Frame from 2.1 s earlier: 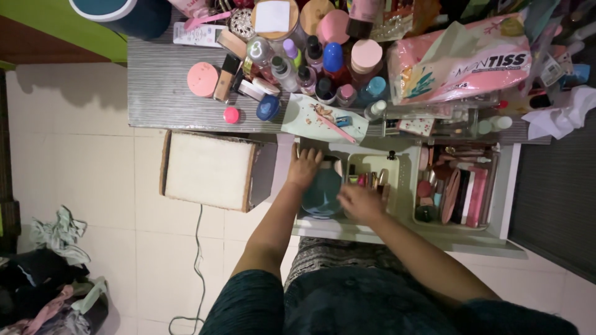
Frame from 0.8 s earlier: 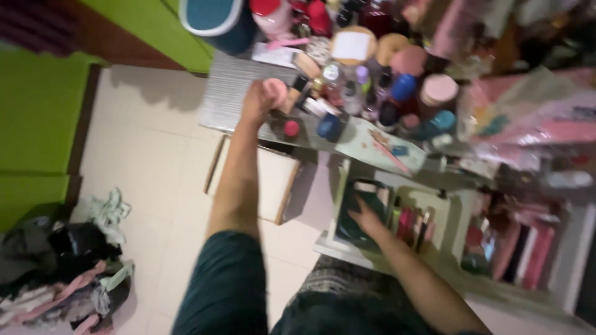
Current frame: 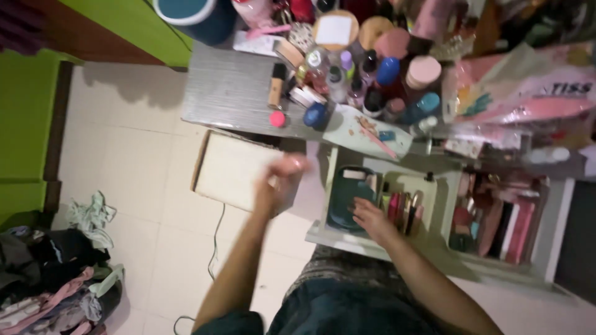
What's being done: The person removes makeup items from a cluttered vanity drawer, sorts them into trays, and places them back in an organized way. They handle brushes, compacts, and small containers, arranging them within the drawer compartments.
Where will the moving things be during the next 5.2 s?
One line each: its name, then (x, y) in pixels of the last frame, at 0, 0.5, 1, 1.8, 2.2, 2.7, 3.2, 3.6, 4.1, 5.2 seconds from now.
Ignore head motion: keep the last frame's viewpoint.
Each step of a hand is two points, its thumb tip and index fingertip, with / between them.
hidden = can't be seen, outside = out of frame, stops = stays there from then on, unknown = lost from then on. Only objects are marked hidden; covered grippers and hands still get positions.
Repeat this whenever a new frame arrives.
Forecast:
round coral-pink compact: (292, 166) (355, 187) stops
round beige compact: (290, 53) (290, 53) (290, 53) (282, 70) (277, 80) (352, 201) stops
foundation bottle with black cap: (277, 86) (277, 86) (277, 86) (277, 86) (277, 86) (277, 86) (277, 86) (277, 86) (256, 114) hidden
left hand: (293, 179)/(280, 164) (348, 191)/(349, 185) (301, 156)/(303, 153) (290, 42)/(272, 54) (270, 85)/(262, 84) (341, 209)/(346, 197) (331, 190)/(328, 179) (281, 97)/(266, 89) (270, 123)/(255, 113) (344, 227)/(347, 215)
right hand: (356, 209)/(357, 199) (367, 192)/(367, 195) (358, 194)/(358, 193) (362, 198)/(353, 190) (367, 194)/(362, 194) (374, 189)/(365, 197) (369, 190)/(357, 192) (365, 195)/(355, 202) (360, 217)/(353, 214) (370, 202)/(367, 191)

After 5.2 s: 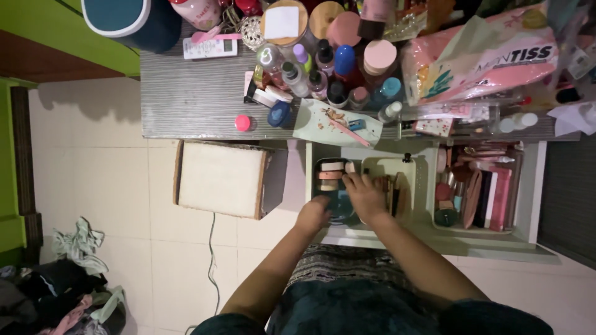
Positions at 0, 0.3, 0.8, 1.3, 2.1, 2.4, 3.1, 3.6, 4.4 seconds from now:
small clear jar with white lid: (264, 99) (264, 99) (264, 99) (264, 99) (263, 107) (247, 111) (327, 205) (325, 197) (324, 192)
slim round white compact: (278, 94) (278, 94) (278, 94) (278, 94) (278, 94) (278, 94) (278, 94) (278, 94) (264, 163)
left hand: (328, 213)/(329, 201) (333, 214)/(329, 196) (335, 216)/(329, 197) (286, 142)/(269, 124) (257, 110)/(259, 97) (245, 126)/(241, 111) (305, 204)/(307, 198) (258, 113)/(253, 98) (262, 173)/(257, 166)
right hand: (348, 186)/(344, 175) (345, 189)/(341, 178) (341, 192)/(338, 180) (335, 225)/(326, 214) (332, 217)/(325, 210) (329, 212)/(325, 205) (339, 213)/(335, 197) (333, 203)/(330, 200) (328, 209)/(323, 201)

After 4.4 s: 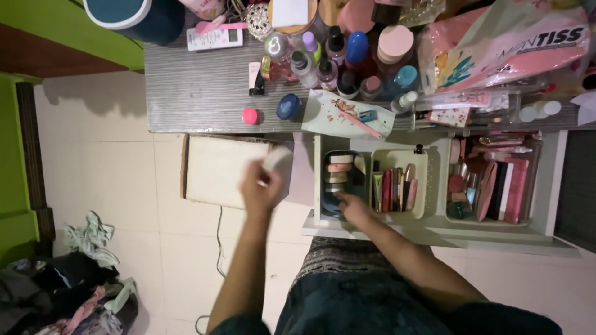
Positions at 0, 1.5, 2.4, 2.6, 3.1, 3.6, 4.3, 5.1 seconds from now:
small clear jar with white lid: (335, 188) hidden hidden hidden hidden (339, 207) (341, 194) (341, 194)
slim round white compact: (276, 160) hidden hidden hidden hidden hidden hidden (340, 196)
small gold cosmetic jar: (266, 67) (270, 66) (338, 195) (339, 192) (342, 194) (343, 187) stops
small clear pot with hot-pink lid: (250, 115) (250, 115) (250, 115) (250, 115) (250, 115) (250, 115) (250, 115) (316, 174)
left hand: (274, 170)/(269, 163) (281, 74)/(270, 68) (327, 204)/(327, 192) (326, 200)/(327, 187) (331, 196)/(330, 192) (331, 192)/(335, 188) (275, 136)/(253, 122) (304, 167)/(325, 156)
right hand: (340, 205)/(334, 196) (344, 202)/(342, 190) (349, 199)/(348, 192) (352, 199)/(351, 202) (351, 208)/(352, 209) (349, 208)/(345, 200) (341, 206)/(348, 188) (392, 207)/(389, 199)

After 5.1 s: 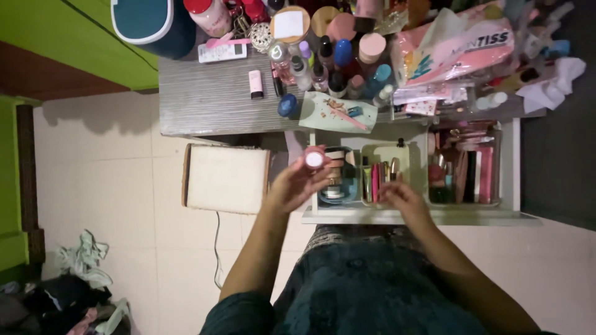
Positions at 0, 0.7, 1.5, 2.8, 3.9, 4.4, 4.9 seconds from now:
small clear pot with hot-pink lid: (315, 159) (449, 158) (546, 186) (577, 212) (570, 216) (562, 215) (563, 218)
left hand: (304, 156)/(321, 147) (449, 176)/(444, 152) outside outside outside outside outside
right hand: (387, 194)/(383, 187) (444, 175)/(463, 150) (562, 180)/(528, 156) (576, 164)/(528, 196) (547, 157)/(521, 187) (542, 167)/(508, 182) (565, 167)/(521, 195)

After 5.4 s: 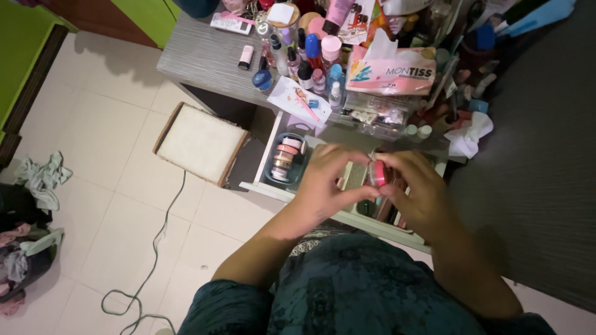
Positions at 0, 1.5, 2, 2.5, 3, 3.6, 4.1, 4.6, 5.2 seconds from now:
small clear pot with hot-pink lid: (377, 173) (369, 179) (370, 172) (356, 163) (360, 167) (360, 172) (376, 170) (378, 172) (383, 169)
left hand: (380, 196)/(370, 160) (368, 185)/(376, 166) (369, 181)/(371, 160) (360, 172)/(354, 152) (371, 175)/(354, 155) (362, 180)/(353, 158) (368, 178)/(371, 154) (372, 181)/(374, 160) (378, 176)/(380, 154)
right hand: (378, 188)/(377, 155) (370, 236)/(372, 202) (399, 219)/(390, 180) (417, 181)/(389, 167) (352, 238)/(352, 193) (354, 233)/(353, 195) (379, 189)/(388, 159) (373, 187)/(385, 162) (381, 195)/(397, 159)

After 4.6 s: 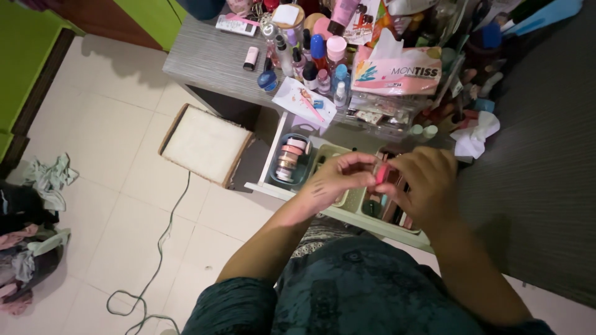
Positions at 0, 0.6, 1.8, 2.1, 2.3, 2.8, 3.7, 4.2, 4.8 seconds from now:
small clear pot with hot-pink lid: (382, 172) (386, 170) (344, 163) (339, 167) (340, 164) (344, 163) stops
small jar with dark blue lid: (267, 81) (267, 81) (267, 81) (267, 81) (267, 81) (267, 81) (266, 90) (331, 154) (338, 146)
left hand: (376, 182)/(378, 160) (382, 176)/(384, 154) (349, 161)/(346, 156) (346, 164)/(340, 164) (344, 159)/(344, 158) (339, 153)/(340, 152) (272, 102)/(263, 86) (326, 156)/(330, 150) (330, 153)/(335, 140)
right hand: (377, 187)/(389, 162) (385, 196)/(401, 159) (443, 206)/(445, 203) (452, 233)/(430, 240) (438, 246)/(419, 247) (431, 302)/(428, 315) (380, 293)/(376, 286) (386, 303)/(381, 315) (410, 312)/(406, 319)

